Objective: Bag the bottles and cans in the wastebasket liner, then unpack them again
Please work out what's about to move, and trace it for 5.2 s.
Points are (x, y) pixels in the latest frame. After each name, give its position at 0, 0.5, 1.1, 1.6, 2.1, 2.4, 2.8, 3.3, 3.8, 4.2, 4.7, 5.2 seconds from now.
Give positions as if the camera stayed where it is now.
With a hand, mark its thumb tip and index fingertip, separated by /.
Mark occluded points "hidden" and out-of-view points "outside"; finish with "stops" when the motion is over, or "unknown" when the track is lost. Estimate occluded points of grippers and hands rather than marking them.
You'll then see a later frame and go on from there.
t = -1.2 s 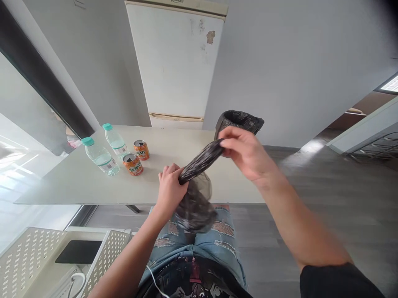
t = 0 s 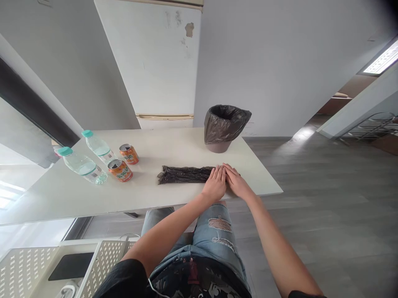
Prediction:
loose black plastic bag: (196, 174) (195, 175) (196, 174) (197, 174) (198, 173) (192, 173) (182, 175) (180, 174) (180, 174) (179, 174) (178, 185) (180, 190)
left hand: (224, 181)/(225, 169) (222, 181)/(220, 169) (172, 175)/(170, 165) (164, 172)/(164, 164) (166, 174)/(167, 165) (165, 173)/(167, 166) (163, 172)/(166, 164) (171, 179)/(175, 169) (170, 178)/(173, 167) (166, 198)/(165, 192) (164, 209)/(169, 201) (155, 207)/(166, 203)
right hand: (226, 173)/(221, 165) (224, 179)/(220, 168) (224, 179)/(220, 168) (234, 174)/(240, 177) (239, 165)/(232, 167) (209, 161)/(211, 153) (177, 182)/(176, 168) (183, 181)/(185, 168) (185, 182)/(187, 168) (200, 189)/(198, 186) (195, 202)/(194, 185) (203, 200)/(195, 199)

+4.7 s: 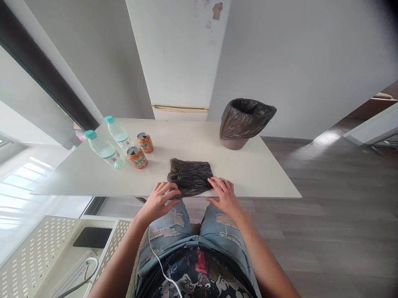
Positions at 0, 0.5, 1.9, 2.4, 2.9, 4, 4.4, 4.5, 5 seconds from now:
loose black plastic bag: (191, 177) (192, 182) (189, 175) (187, 178) stops
left hand: (176, 198)/(181, 192) (168, 195)/(179, 193) (194, 186)/(193, 170) (183, 186)/(184, 169) (180, 181)/(173, 162) (202, 175)/(195, 164) (196, 174)/(188, 164) (195, 174)/(186, 163) (176, 174)/(171, 163)
right hand: (207, 196)/(206, 179) (215, 195)/(207, 193) (193, 184)/(191, 168) (198, 178)/(194, 167) stops

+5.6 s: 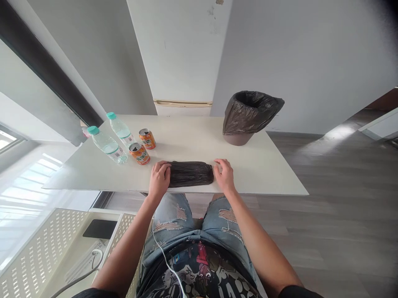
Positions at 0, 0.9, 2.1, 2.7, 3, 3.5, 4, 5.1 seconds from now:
loose black plastic bag: (188, 174) (194, 177) (194, 170) (192, 168) (193, 167) (192, 173) (193, 184) (191, 173)
left hand: (169, 168)/(172, 164) (178, 180)/(184, 172) (181, 173)/(181, 176) (188, 177)/(193, 167) (191, 179)/(192, 166) (172, 177)/(181, 168) (179, 191)/(193, 185) (194, 184)/(196, 169)
right hand: (215, 164)/(211, 159) (224, 185)/(211, 182) (206, 173)/(207, 180) (194, 181)/(190, 168) (196, 182)/(190, 168) (198, 193)/(193, 184) (211, 192)/(197, 189) (193, 179)/(190, 167)

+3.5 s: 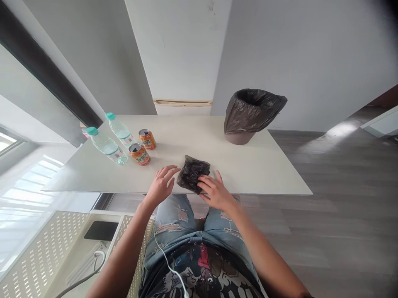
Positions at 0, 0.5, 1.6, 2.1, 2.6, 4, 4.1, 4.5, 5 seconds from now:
loose black plastic bag: (193, 174) (194, 185) (192, 173) (191, 172) (233, 164) (271, 165) stops
left hand: (173, 178)/(182, 169) (180, 192)/(194, 186) (195, 184)/(197, 169) (177, 171)/(177, 159) (172, 169)/(176, 160) stops
right hand: (200, 193)/(194, 185) (213, 193)/(199, 189) (194, 179)/(191, 168) (189, 183)/(185, 169) (232, 169)/(231, 162) (267, 167)/(282, 159) (267, 167)/(280, 160) (267, 168)/(278, 160) (267, 168)/(273, 163)

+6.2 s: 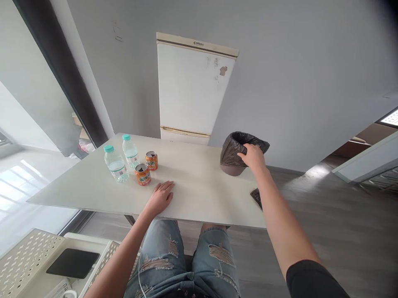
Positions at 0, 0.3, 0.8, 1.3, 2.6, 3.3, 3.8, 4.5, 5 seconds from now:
small mauve wastebasket: (234, 161) (223, 163) (188, 173) stops
black wastebasket liner: (241, 149) (231, 151) (188, 160) (192, 160) stops
clear bottle with teal cap: (116, 165) (116, 165) (116, 165) (116, 165) hidden (202, 158) (203, 163) stops
clear bottle with teal cap: (131, 152) (131, 152) (131, 152) (131, 152) (131, 152) (131, 152) (131, 152) (144, 120) (214, 150)
right hand: (241, 152)/(242, 146) (229, 156)/(226, 153) (199, 158)/(199, 143) (216, 174)/(220, 167) (211, 194)/(209, 190) stops

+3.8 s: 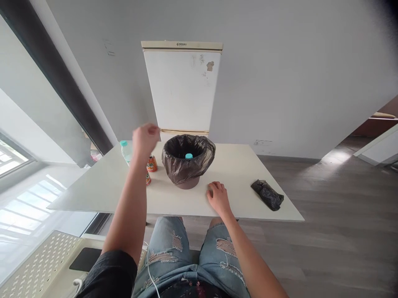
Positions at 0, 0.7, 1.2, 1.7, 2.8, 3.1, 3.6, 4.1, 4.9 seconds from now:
clear bottle with teal cap: (127, 154) (131, 125) (193, 144) (175, 152) stops
orange soda can: (152, 164) (152, 164) (152, 164) (152, 164) (160, 170) (151, 141) (188, 153) stops
orange soda can: (147, 178) (147, 178) (147, 178) (147, 178) (147, 178) (147, 178) (147, 178) (135, 181) (179, 146)
left hand: (158, 131)/(159, 130) (127, 120)/(115, 113) (194, 138)/(194, 129) (176, 137)/(177, 133) (163, 173)/(166, 167) (153, 140)/(145, 131) (185, 146)/(186, 142) (144, 178)/(137, 171) (175, 153)/(174, 138)

